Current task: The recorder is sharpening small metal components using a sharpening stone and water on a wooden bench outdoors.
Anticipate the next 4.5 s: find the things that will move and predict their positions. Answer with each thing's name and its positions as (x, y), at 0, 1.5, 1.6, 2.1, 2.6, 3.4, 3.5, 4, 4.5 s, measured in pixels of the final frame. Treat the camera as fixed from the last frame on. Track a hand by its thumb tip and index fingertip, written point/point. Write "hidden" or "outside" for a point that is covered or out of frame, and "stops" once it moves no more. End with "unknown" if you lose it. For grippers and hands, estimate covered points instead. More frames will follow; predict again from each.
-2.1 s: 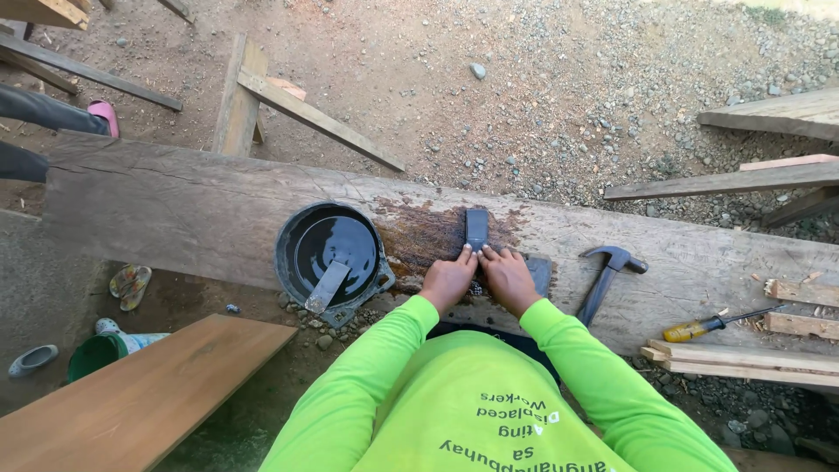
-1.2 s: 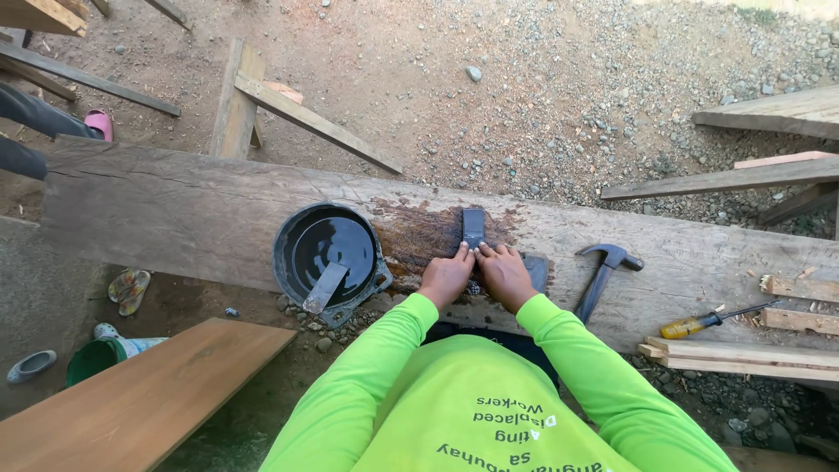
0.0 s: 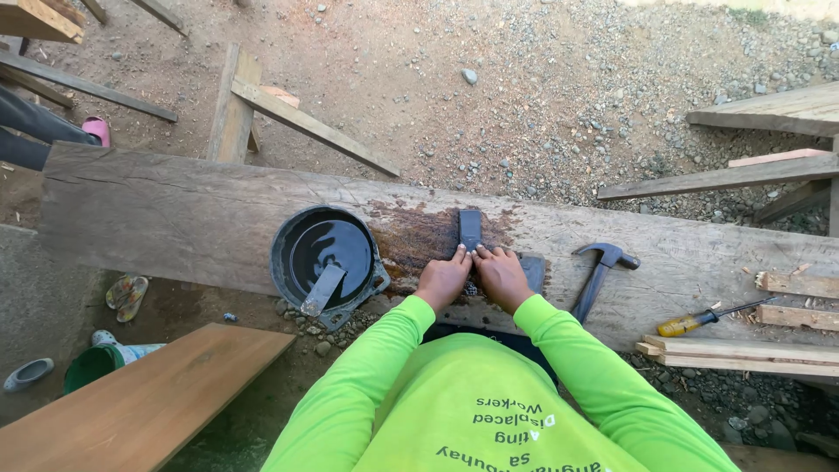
dark rectangular metal plane blade: (469, 254) (470, 268) (470, 255) (471, 253) (470, 267) (471, 262) (472, 273) (472, 268) (473, 260)
left hand: (458, 271)/(466, 253) (459, 285)/(466, 268) (456, 277)/(467, 257) (461, 271)/(467, 254) (456, 282)/(465, 263) (460, 277)/(468, 260) (460, 289)/(467, 270) (459, 289)/(468, 269) (462, 277)/(468, 260)
right hand: (479, 274)/(475, 254) (482, 286)/(476, 268) (480, 274)/(475, 253) (482, 272)/(476, 252) (484, 285)/(477, 265) (485, 280)/(478, 261) (485, 295)/(478, 274) (484, 289)/(477, 268) (479, 280)/(478, 258)

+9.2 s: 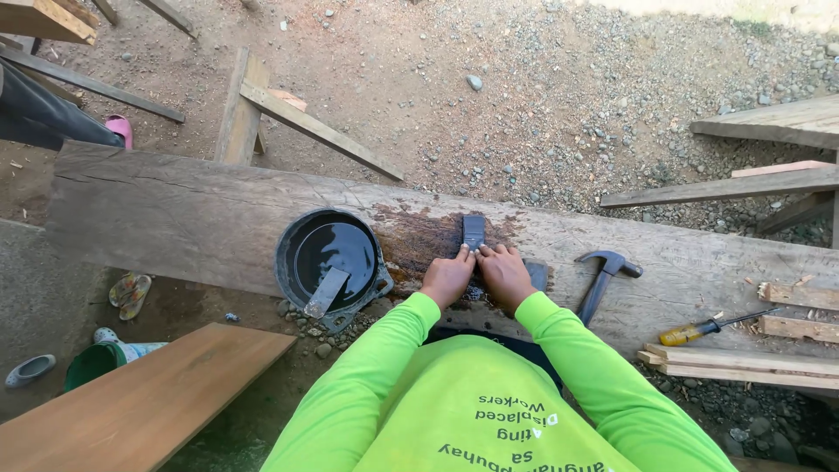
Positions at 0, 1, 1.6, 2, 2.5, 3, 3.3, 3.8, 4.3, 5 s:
dark rectangular metal plane blade: (473, 253) (469, 246) (506, 281) (511, 312) (512, 338) (515, 354) (515, 355) (521, 354) (528, 338) (541, 309)
left hand: (462, 269)/(470, 251) (450, 260)/(461, 252) (482, 302)/(494, 286) (462, 317)/(503, 309) (475, 359)/(524, 321) (483, 382)/(518, 343) (493, 399)/(527, 334) (519, 411)/(527, 316) (530, 396)/(521, 319) (544, 378)/(528, 300)
right hand: (484, 270)/(479, 255) (503, 310)/(508, 276) (529, 291)/(510, 277) (536, 315)/(510, 306) (546, 333)/(515, 329) (547, 344)/(515, 349) (540, 341)/(505, 341) (544, 353)/(502, 314) (525, 399)/(498, 293) (535, 347)/(504, 276)

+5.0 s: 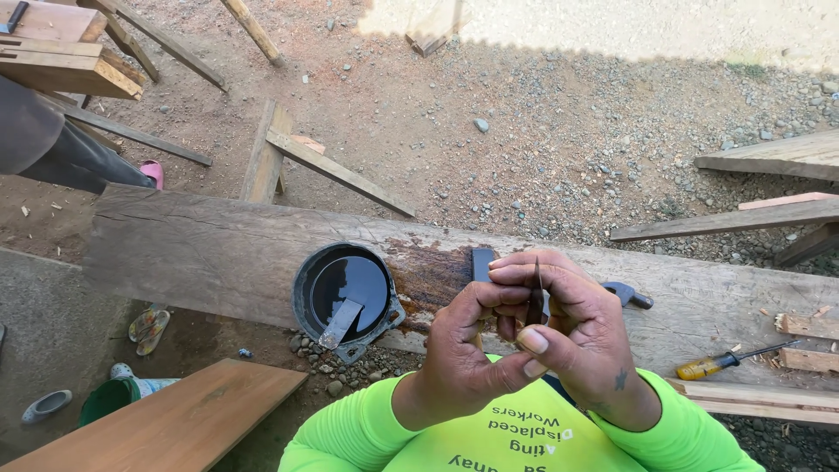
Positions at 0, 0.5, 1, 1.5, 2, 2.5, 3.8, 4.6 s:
dark rectangular metal plane blade: (536, 302) (537, 303) (527, 319) (522, 341) (518, 344) (517, 352) (517, 344) (514, 344)
left hand: (541, 363)/(526, 298) (539, 368)/(528, 299) (537, 415)/(496, 288) (550, 421)/(521, 307) (544, 425)/(508, 302) (538, 414)/(512, 315) (527, 410)/(497, 321) (521, 429)/(491, 309)
right hand: (530, 331)/(503, 275) (530, 334)/(506, 276) (513, 355)/(505, 288) (508, 373)/(502, 299) (503, 381)/(505, 304) (501, 390)/(504, 307) (495, 362)/(508, 301) (490, 363)/(503, 302)

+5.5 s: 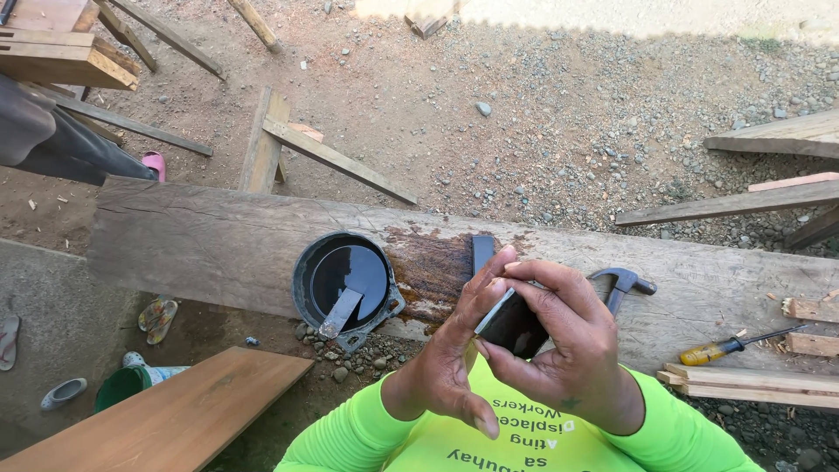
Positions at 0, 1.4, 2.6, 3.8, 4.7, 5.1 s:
left hand: (484, 444)/(498, 290) (517, 438)/(510, 287) (525, 431)/(508, 279) (530, 419)/(511, 282) (535, 416)/(504, 276) (537, 413)/(505, 281)

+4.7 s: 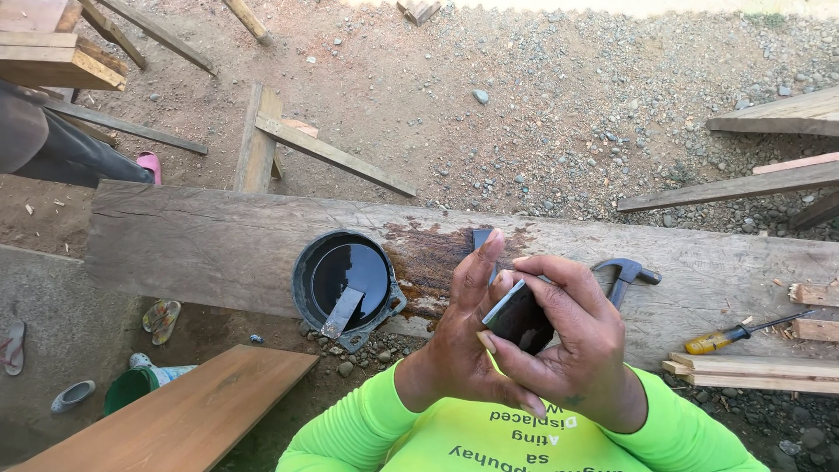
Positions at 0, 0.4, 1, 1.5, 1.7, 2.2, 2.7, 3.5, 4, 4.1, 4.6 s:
dark rectangular metal plane blade: (519, 316) (520, 316) (518, 317) (522, 312) (522, 314) (517, 316) (490, 310) (492, 318) (526, 307) stops
left hand: (537, 418)/(501, 278) (539, 415)/(503, 283) (537, 416)/(501, 279) (538, 415)/(504, 276) (530, 421)/(499, 258) (523, 432)/(493, 286) (481, 333)/(480, 299) (486, 307)/(482, 303) (339, 252)/(331, 265) (341, 266)/(335, 262) (335, 266)/(334, 264)
right hand: (491, 335)/(516, 275) (492, 335)/(519, 274) (491, 335)/(516, 275) (494, 328)/(520, 269) (495, 332)/(521, 271) (487, 336)/(510, 272) (477, 323)/(488, 271) (480, 336)/(491, 283) (517, 324)/(525, 286) stops

